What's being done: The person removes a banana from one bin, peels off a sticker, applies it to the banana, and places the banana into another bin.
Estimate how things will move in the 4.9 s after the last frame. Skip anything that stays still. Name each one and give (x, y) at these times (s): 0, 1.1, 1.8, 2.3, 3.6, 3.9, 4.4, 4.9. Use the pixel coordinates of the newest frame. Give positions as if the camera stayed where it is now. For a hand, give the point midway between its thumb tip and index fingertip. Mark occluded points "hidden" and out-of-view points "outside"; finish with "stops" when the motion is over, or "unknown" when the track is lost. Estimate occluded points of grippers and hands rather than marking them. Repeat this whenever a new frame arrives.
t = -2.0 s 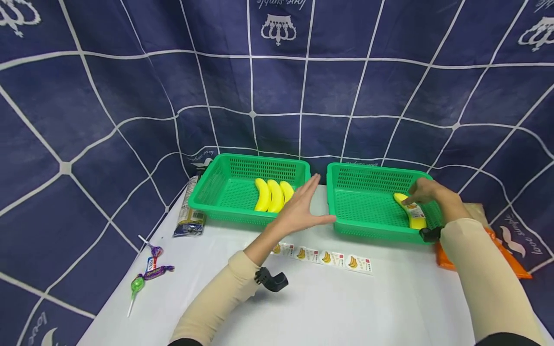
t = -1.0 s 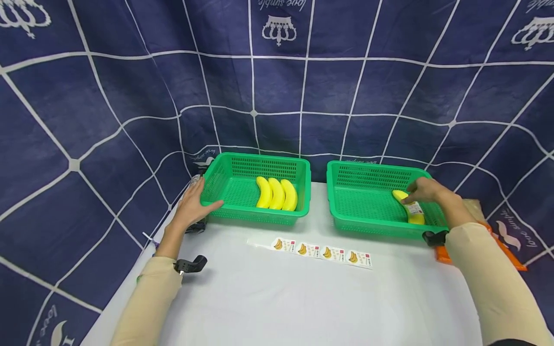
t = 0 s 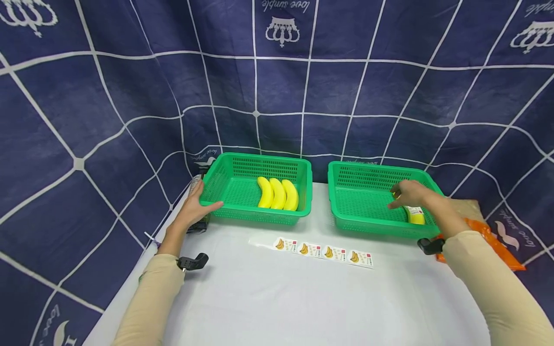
right hand: (388, 201) (317, 182) (279, 180) (273, 181) (259, 192) (257, 191) (259, 190) (261, 180)

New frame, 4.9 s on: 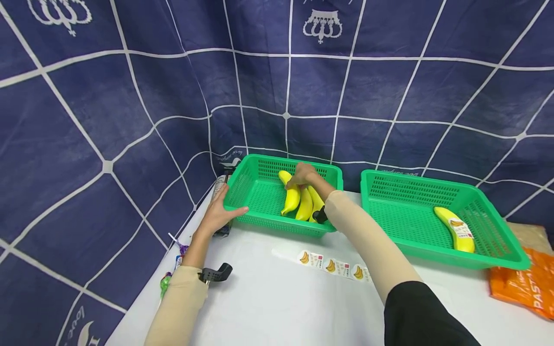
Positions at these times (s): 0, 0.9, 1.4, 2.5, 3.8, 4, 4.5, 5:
yellow banana: (293, 192) (313, 192) (329, 201) (356, 260) (354, 308) stops
right hand: (288, 186) (310, 183) (325, 195) (351, 255) (350, 305) stops

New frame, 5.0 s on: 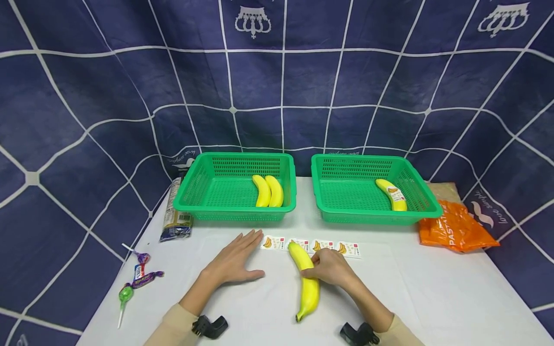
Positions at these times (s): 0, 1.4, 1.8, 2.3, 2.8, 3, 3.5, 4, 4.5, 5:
white sticker with banana picture: (273, 243) (273, 243) (273, 243) (265, 241) (266, 241) (266, 240) (266, 241) (267, 240) (272, 238) (282, 233)
right hand: (305, 278) (273, 239) (256, 241) (257, 241) (259, 243) (259, 241) (260, 238) (262, 239) (268, 237) (279, 227)

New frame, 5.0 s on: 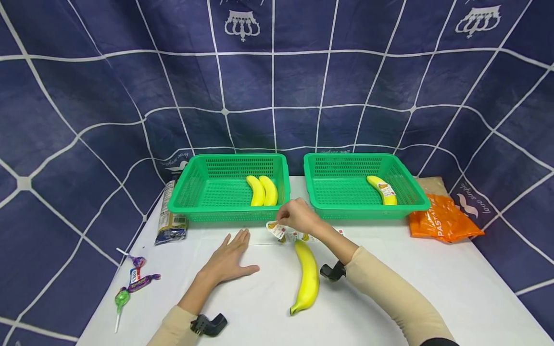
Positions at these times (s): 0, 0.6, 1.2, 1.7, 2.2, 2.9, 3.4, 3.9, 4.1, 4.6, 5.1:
white sticker with banana picture: (276, 230) (279, 227) (280, 229) (287, 231) (296, 239) (309, 260) (309, 263) stops
left hand: (249, 253) (264, 257) (295, 270) (300, 272) (301, 274) unknown
right hand: (274, 225) (276, 222) (278, 222) (285, 225) (297, 232) (310, 254) (310, 259) stops

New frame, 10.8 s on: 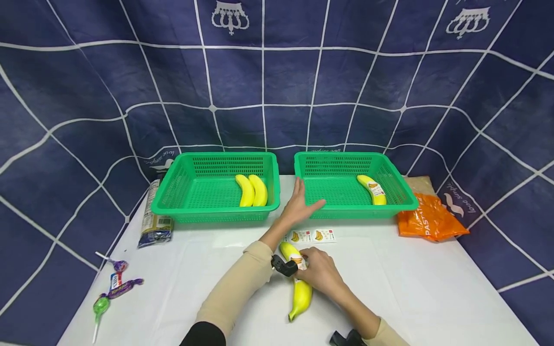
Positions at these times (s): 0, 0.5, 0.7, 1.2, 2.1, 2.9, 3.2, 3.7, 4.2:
yellow banana: (302, 280) (303, 280) (303, 280) (320, 274) (368, 204) (372, 176) (372, 177) (368, 184) (366, 186)
white sticker with banana picture: (299, 267) (299, 267) (299, 267) (315, 264) (363, 194) (368, 169) (369, 170) (364, 179) (363, 181)
right hand: (295, 269) (294, 271) (295, 272) (311, 265) (360, 193) (365, 167) (366, 167) (362, 177) (362, 182)

